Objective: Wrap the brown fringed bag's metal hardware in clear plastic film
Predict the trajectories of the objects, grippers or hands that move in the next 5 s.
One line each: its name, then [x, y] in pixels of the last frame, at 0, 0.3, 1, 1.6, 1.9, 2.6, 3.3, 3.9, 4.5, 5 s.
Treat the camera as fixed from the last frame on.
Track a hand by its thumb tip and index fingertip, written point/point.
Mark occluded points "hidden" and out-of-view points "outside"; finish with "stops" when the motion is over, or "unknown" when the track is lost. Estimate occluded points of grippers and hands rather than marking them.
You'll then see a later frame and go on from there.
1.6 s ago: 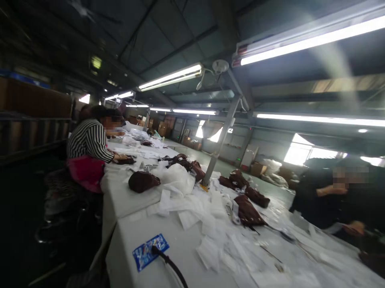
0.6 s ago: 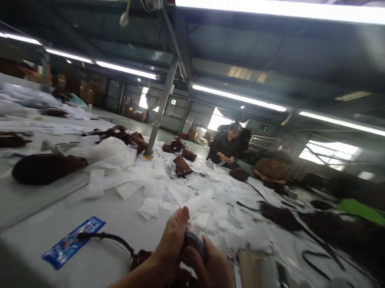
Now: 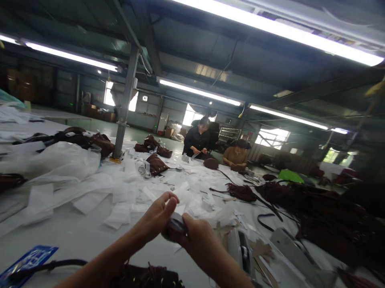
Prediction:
brown fringed bag: [144, 278] [144, 278] [144, 278] [144, 278] [144, 278] [144, 278] [144, 278] [144, 278] outside outside
coiled strap in clear plastic: [176, 226] [178, 219] [171, 223] [177, 222] [179, 239] [172, 232] [169, 251] [156, 246] [137, 257] [145, 276]
left hand: [180, 199]/[179, 205] [182, 188]/[175, 197] [171, 187]/[164, 198] [178, 190]/[171, 198] [198, 223]/[191, 224] [172, 204]/[168, 212] [172, 229]/[168, 242] [157, 236]/[153, 245] [134, 238]/[129, 259] [142, 267]/[138, 276]
right hand: [172, 232]/[176, 230] [168, 226]/[175, 224] [163, 235]/[171, 228] [171, 231]/[180, 229] [182, 245]/[178, 236] [174, 230]/[171, 232] [173, 253]/[175, 254] [183, 241]/[186, 232] unknown

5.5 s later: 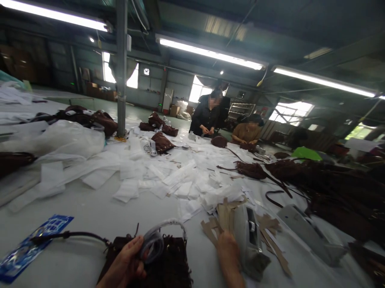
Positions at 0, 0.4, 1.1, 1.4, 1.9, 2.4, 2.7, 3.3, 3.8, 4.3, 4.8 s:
coiled strap in clear plastic: [152, 246] [151, 245] [157, 255] [160, 257] [162, 252] [150, 247] [152, 250] [149, 254] [151, 255] [152, 253] [152, 250]
cardboard strip: [225, 220] [205, 227] [156, 245] [155, 249] [156, 248] [153, 244] [152, 238] [151, 236] [155, 241] [155, 240] [158, 232]
left hand: [147, 235]/[146, 242] [145, 235]/[145, 242] [155, 251]/[155, 242] [159, 260]/[161, 258] [158, 254]/[158, 255] [151, 244]/[156, 244] [154, 253]/[158, 251] [154, 248]/[159, 243] [154, 253]/[159, 250] [159, 230]/[158, 242] [159, 228]/[159, 241]

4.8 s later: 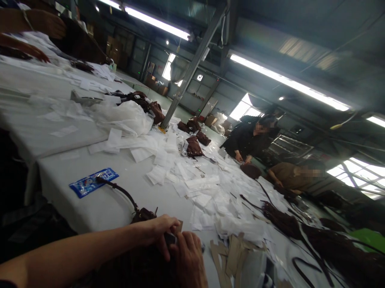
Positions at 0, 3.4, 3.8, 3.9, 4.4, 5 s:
coiled strap in clear plastic: [171, 239] hidden [175, 246] [174, 246] [176, 247] [178, 245]
cardboard strip: [179, 227] hidden [174, 243] [174, 245] [175, 247] [177, 245]
right hand: [175, 243]/[172, 237] outside [197, 284]/outside [188, 274]/[181, 281] [178, 245]/[169, 258] [180, 249]/[179, 250]

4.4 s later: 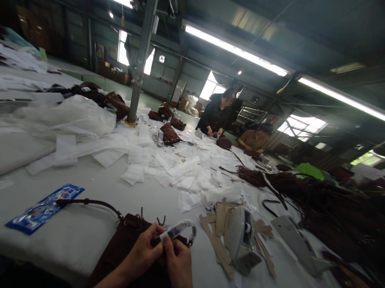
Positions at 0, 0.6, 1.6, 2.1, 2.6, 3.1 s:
brown fringed bag: [134, 254] [134, 254] [134, 254] [134, 254] [143, 252] [145, 260]
coiled strap in clear plastic: [167, 235] [168, 233] [167, 240] [172, 240] [210, 237] [210, 237]
cardboard strip: [164, 237] [165, 234] [169, 229] [166, 230] hidden hidden
left hand: [169, 239]/[166, 239] [167, 235]/[166, 233] [167, 231]/[167, 220] [164, 228]/[165, 230] [124, 245]/[123, 240] [131, 229]/[129, 224]
right hand: [166, 234]/[161, 249] [168, 237]/[169, 236] [175, 233]/[172, 220] [182, 233]/[180, 220] [169, 245]/[168, 228] [165, 250]/[162, 230]

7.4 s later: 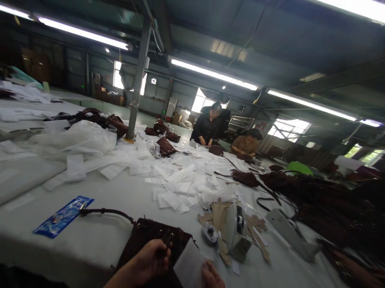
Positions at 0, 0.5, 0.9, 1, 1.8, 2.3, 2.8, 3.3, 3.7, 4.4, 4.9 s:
translucent white wrapping sheet: [190, 265] [160, 272] [166, 249] [166, 247] [167, 249] [167, 252] [166, 245] [162, 245] [160, 252] [158, 246] [159, 244]
right hand: [203, 260]/[201, 259] [173, 251]/[170, 258] unknown

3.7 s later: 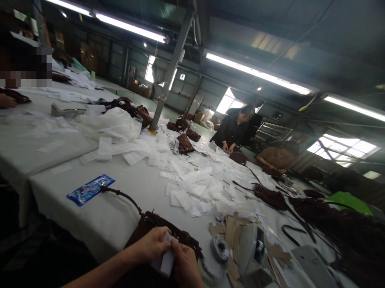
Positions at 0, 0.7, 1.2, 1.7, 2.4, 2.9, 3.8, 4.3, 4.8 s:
translucent white wrapping sheet: [167, 256] [165, 248] [166, 245] [165, 252] [168, 236] [170, 230] [164, 252] [164, 256] [165, 256]
left hand: [170, 244]/[171, 240] [168, 239]/[166, 245] [164, 251]/[174, 242] [168, 251]/[172, 242] [173, 229]/[168, 240] [176, 214]/[178, 220] [170, 243]/[165, 256] [170, 253]/[166, 262] [169, 252]/[165, 261]
right hand: [172, 238]/[166, 248] [169, 234]/[166, 247] [167, 234]/[171, 251] [173, 234]/[171, 250] [189, 237]/[175, 249] [162, 254]/[161, 233] [170, 237]/[165, 252] [275, 266]/[270, 275] [266, 266]/[268, 272]

